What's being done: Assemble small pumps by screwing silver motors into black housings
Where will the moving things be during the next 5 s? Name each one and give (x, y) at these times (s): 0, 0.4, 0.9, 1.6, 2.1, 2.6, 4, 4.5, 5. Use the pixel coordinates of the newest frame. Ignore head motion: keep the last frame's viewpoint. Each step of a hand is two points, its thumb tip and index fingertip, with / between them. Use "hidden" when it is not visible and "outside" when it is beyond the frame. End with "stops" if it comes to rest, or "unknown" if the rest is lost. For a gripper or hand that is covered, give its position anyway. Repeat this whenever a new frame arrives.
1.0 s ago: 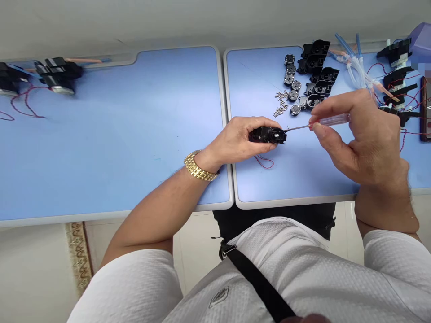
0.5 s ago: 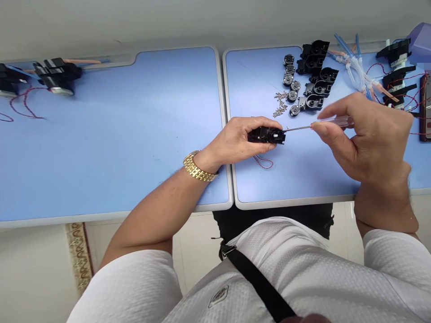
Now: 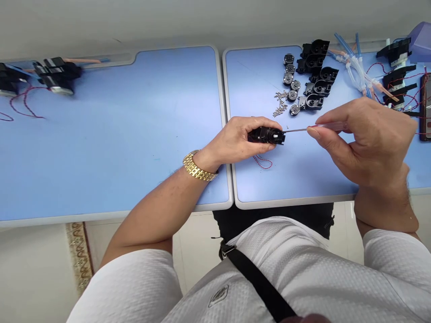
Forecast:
black pump housing with motor and red wires: (267, 135) (266, 136) (267, 136) (266, 135) (265, 127) (263, 123) (271, 147) stops
screwdriver with clear and red handle: (312, 127) (310, 126) (312, 130) (310, 131) (328, 124) (329, 117) (300, 117) (299, 116) (303, 113)
left hand: (276, 149)/(282, 132) (276, 149)/(282, 132) (276, 150)/(281, 133) (276, 150)/(282, 133) (280, 142)/(276, 124) (277, 138)/(275, 122) (273, 155)/(286, 145) stops
right hand: (305, 132)/(316, 129) (309, 129)/(307, 121) (303, 131)/(322, 134) (301, 132)/(321, 134) (325, 126)/(334, 127) (331, 115)/(333, 120) (306, 121)/(292, 114) (305, 120)/(292, 114) (311, 118)/(297, 112)

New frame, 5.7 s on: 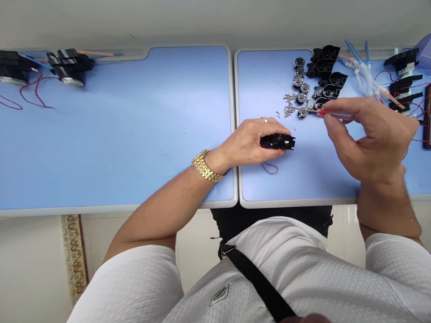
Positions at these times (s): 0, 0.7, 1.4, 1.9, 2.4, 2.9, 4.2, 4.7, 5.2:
black pump housing with motor and red wires: (277, 142) (276, 137) (277, 140) (277, 140) (275, 129) (274, 129) (275, 133) stops
screwdriver with clear and red handle: (322, 112) (330, 120) (329, 122) (330, 122) (348, 131) (337, 142) (319, 143) (321, 141) (322, 137)
left hand: (280, 151)/(292, 140) (281, 148)/(292, 132) (281, 149)/(294, 136) (282, 149)/(294, 137) (287, 144)/(288, 126) (287, 146)/(290, 123) (284, 145)/(292, 128) stops
right hand: (330, 117)/(319, 113) (298, 135)/(301, 112) (336, 122)/(327, 126) (334, 123)/(332, 124) (357, 128)/(340, 129) (341, 140)/(332, 148) (324, 147)/(313, 154) (310, 144)/(327, 142) (322, 136)/(317, 141)

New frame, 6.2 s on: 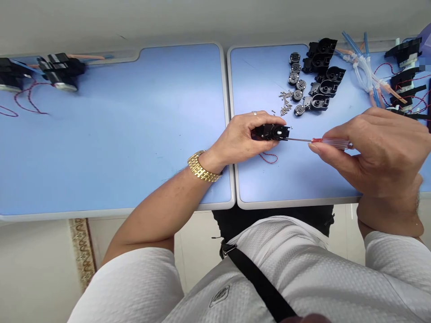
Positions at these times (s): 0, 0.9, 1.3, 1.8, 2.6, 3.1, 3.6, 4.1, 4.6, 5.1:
right hand: (308, 144)/(326, 147) (307, 145)/(326, 140) (315, 137)/(316, 141) (319, 135)/(312, 137) (316, 138)/(312, 137) (307, 142)/(331, 143) (316, 135)/(322, 136) (317, 139)/(319, 132) (310, 142)/(329, 143) (317, 138)/(318, 142)

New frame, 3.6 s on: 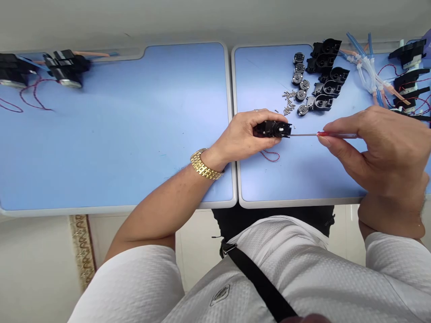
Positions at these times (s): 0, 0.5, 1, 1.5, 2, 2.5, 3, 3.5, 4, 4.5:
right hand: (320, 134)/(325, 136) (320, 139)/(322, 132) (313, 142)/(332, 142) (320, 138)/(322, 142) (320, 144)/(325, 136) (315, 142)/(320, 145) (319, 138)/(320, 134) (311, 145)/(332, 150) (316, 139)/(322, 142) (317, 139)/(334, 147)

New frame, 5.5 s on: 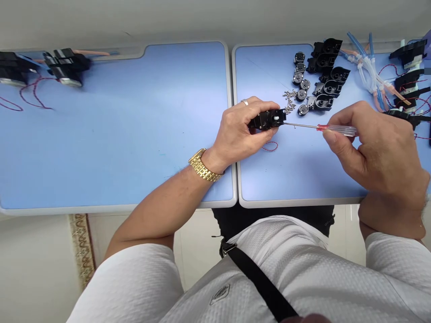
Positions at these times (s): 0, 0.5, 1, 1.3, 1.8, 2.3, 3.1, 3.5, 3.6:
left hand: (280, 129)/(279, 112) (283, 131)/(283, 114) (282, 131)/(283, 115) (284, 131)/(282, 115) (278, 128)/(281, 115) (276, 126)/(283, 115) stops
right hand: (323, 131)/(326, 130) (318, 135)/(336, 145) (332, 124)/(330, 124) (318, 132)/(333, 134) (329, 122)/(323, 118) (318, 128)/(322, 133) (320, 125)/(322, 131) (325, 128)/(316, 123) (327, 126)/(314, 123)

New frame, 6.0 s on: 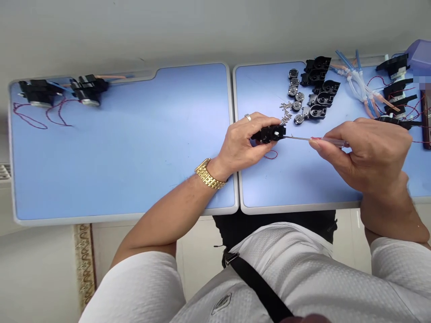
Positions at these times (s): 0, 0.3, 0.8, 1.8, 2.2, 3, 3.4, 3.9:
black pump housing with motor and red wires: (269, 134) (269, 133) (265, 127) (265, 128) (265, 126) (271, 135) (261, 125) (268, 134)
screwdriver with clear and red handle: (315, 140) (314, 141) (335, 135) (339, 138) (338, 137) (332, 126) (296, 140) (294, 151)
left hand: (276, 141)/(281, 125) (275, 141)/(282, 124) (279, 139)/(277, 117) (282, 141)/(278, 119) (280, 141)/(276, 116) (283, 150)/(282, 129) (271, 146)/(270, 122) (283, 149)/(282, 126)
right hand: (308, 143)/(324, 148) (303, 146)/(330, 152) (336, 132)/(338, 147) (341, 137)/(332, 147) (351, 139)/(332, 145) (337, 125)/(328, 135) (299, 142)/(297, 142) (297, 150)/(299, 152)

